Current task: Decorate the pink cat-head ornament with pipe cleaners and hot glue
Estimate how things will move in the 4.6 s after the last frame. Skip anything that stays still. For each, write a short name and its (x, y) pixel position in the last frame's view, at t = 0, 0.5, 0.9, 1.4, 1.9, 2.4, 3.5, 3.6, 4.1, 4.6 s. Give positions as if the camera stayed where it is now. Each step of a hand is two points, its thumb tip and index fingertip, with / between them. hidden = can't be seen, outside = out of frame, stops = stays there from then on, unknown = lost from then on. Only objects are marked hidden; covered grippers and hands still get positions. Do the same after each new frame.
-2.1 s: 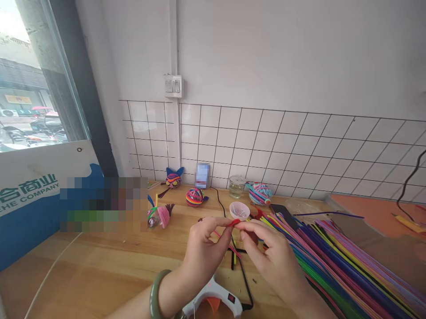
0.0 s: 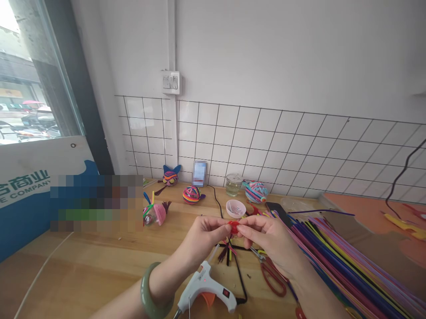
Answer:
red pipe-cleaner coil with dark tassel: (234, 228) (230, 221) (230, 222) (230, 221) (227, 220) (206, 199) (214, 207) stops
left hand: (239, 225)/(241, 233) (231, 220)/(235, 225) (233, 224)/(236, 230) (233, 224)/(236, 229) (229, 220)/(232, 226) (207, 200)/(208, 201) (215, 208)/(214, 208) (216, 209)/(214, 208) (213, 206)/(212, 208) (213, 207)/(214, 209)
right hand: (236, 224)/(234, 229) (238, 220)/(234, 222) (232, 224)/(230, 229) (231, 225)/(233, 225) (231, 224)/(230, 223) (224, 236)/(222, 239) outside outside outside outside

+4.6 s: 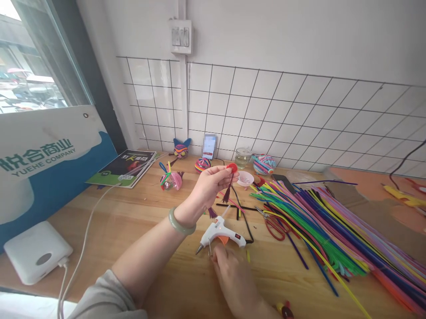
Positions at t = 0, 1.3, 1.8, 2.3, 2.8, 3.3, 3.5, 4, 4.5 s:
red pipe-cleaner coil with dark tassel: (232, 168) (232, 170) (234, 173) (236, 175) (236, 174) (231, 170) (230, 169) (225, 165) (239, 179)
white hot glue gun: (218, 230) (218, 230) (218, 230) (218, 230) (218, 230) (218, 230) (218, 231) (265, 202) (279, 202)
left hand: (235, 169)/(234, 171) (234, 169)/(233, 171) (236, 173)/(236, 175) (239, 174)/(238, 177) (237, 173)/(237, 176) (234, 169)/(234, 171) (233, 169)/(233, 171) (226, 165)/(228, 168) (242, 178)/(242, 182)
right hand: (222, 252)/(213, 256) (266, 210)/(264, 210) (267, 209)/(263, 208) (263, 206)/(260, 205) (266, 205)/(262, 205) (235, 226)/(235, 228) (227, 238)/(226, 238) (265, 210)/(258, 215) (275, 208)/(268, 223)

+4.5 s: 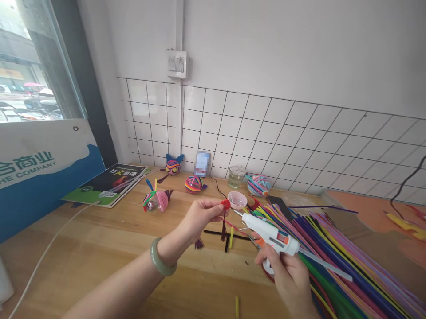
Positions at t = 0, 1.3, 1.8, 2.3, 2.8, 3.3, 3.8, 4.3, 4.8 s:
red pipe-cleaner coil with dark tassel: (226, 206) (230, 211) (231, 211) (230, 211) (231, 212) (230, 211) (220, 202) (217, 197) (219, 198)
white hot glue gun: (272, 236) (263, 239) (263, 240) (262, 241) (261, 241) (261, 242) (264, 238) (212, 276) (212, 273)
left hand: (228, 205)/(230, 208) (234, 216)/(228, 214) (233, 215)/(228, 215) (233, 215)/(229, 215) (234, 216)/(228, 215) (233, 216)/(228, 215) (223, 203)/(217, 203) (219, 199)/(213, 198) (220, 200)/(214, 199)
right hand: (267, 245)/(260, 262) (262, 255)/(255, 251) (260, 255)/(256, 247) (258, 256)/(256, 242) (258, 256)/(256, 245) (257, 256)/(256, 244) (266, 245)/(254, 255) (214, 278)/(219, 291) (260, 250)/(254, 252)

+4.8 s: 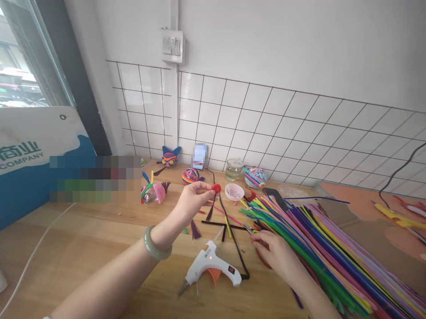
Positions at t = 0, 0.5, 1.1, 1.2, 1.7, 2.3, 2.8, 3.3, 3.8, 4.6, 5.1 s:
red pipe-cleaner coil with dark tassel: (216, 190) (219, 191) (220, 193) (222, 193) (224, 195) (227, 197) (229, 198) (227, 199) (229, 200) (235, 197) (235, 196)
left hand: (218, 191)/(212, 190) (221, 194)/(215, 193) (224, 195)/(217, 195) (226, 195)/(218, 195) (226, 199)/(225, 197) (227, 202)/(225, 202) (228, 198)/(226, 199) (223, 199)/(227, 206) (221, 196)/(227, 201) (238, 218)/(234, 213) (233, 205)/(229, 209)
right hand: (256, 239)/(250, 241) (257, 227)/(253, 229) (247, 210)/(245, 214) (241, 201)/(238, 204) (229, 198)/(227, 199) (228, 198)/(230, 198) (230, 196)/(234, 195) (227, 201)/(229, 197) (229, 198)/(233, 195) (236, 194)/(241, 190) (236, 194)/(241, 191)

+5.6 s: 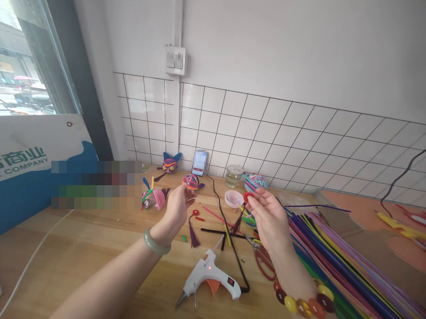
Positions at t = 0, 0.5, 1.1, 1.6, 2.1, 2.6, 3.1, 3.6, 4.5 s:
red pipe-cleaner coil with dark tassel: (248, 198) (230, 208) (225, 211) (220, 217) (217, 222) (220, 221) (223, 216) (228, 207) (208, 204)
left hand: (191, 183)/(191, 192) (219, 196)/(218, 199) (218, 199)/(217, 208) (217, 193)/(217, 199) (213, 199)/(213, 206) (218, 195)/(218, 195) (219, 195)/(218, 203) (231, 208)/(224, 210) (213, 203)/(207, 206)
right hand: (249, 197)/(256, 192) (229, 205)/(235, 193) (224, 211)/(229, 195) (219, 216)/(221, 199) (215, 222)/(214, 206) (220, 221)/(219, 205) (222, 214)/(226, 199) (230, 204)/(233, 194) (238, 205)/(240, 199)

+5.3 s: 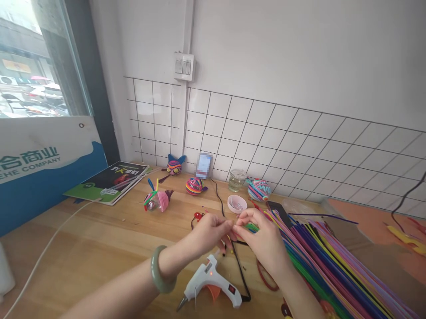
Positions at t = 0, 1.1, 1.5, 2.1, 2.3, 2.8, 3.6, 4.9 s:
red pipe-cleaner coil with dark tassel: (224, 243) (203, 217) (206, 207) (220, 227) (216, 219) (227, 222) (231, 220) (231, 216)
pink cat-head ornament: (158, 200) (158, 200) (158, 200) (158, 200) (158, 200) (158, 200) (156, 201) (216, 194)
left hand: (242, 222)/(236, 240) (202, 220)/(203, 224) (207, 202)/(209, 210) (225, 221)/(222, 227) (220, 215)/(217, 220) (221, 205)/(222, 207) (160, 192)/(146, 199) (216, 209)/(214, 179)
right hand: (235, 226)/(240, 222) (234, 233)/(230, 236) (228, 231)/(224, 234) (231, 220)/(227, 219) (233, 235)/(232, 233) (226, 220)/(223, 224) (231, 221)/(229, 221) (230, 216)/(228, 216)

